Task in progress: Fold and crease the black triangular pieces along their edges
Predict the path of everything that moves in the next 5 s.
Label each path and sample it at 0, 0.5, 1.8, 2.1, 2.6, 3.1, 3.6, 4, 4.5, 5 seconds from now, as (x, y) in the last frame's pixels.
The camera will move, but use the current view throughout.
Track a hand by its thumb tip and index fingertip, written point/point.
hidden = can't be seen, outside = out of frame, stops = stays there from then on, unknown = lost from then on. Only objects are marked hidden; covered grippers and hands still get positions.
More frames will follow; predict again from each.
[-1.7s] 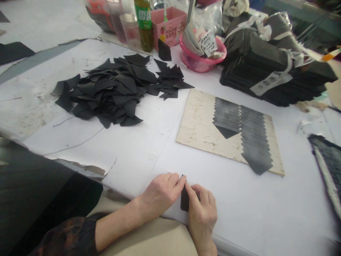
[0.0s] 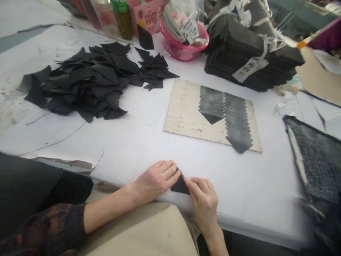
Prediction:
left hand: (173, 177)/(180, 172) (177, 180)/(183, 176) (182, 189)/(186, 184) (184, 192)/(190, 188) (185, 193)/(191, 189) (186, 196)/(190, 194) (186, 196)/(189, 193) (187, 195)/(193, 193) stops
right hand: (191, 184)/(185, 179) (191, 185)/(185, 179) (198, 197)/(192, 190) (200, 200)/(194, 194) (201, 200)/(196, 195) (201, 202)/(196, 195) (203, 201)/(197, 197) (203, 203)/(196, 195) (203, 204)/(196, 195) (205, 206)/(201, 198)

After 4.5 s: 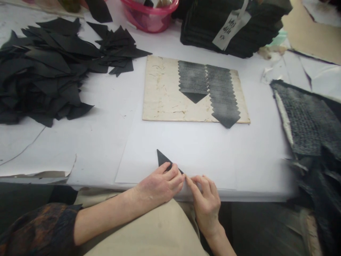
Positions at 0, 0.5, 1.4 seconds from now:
right hand: (195, 184)/(187, 177) (197, 186)/(192, 180) (187, 178)/(190, 180)

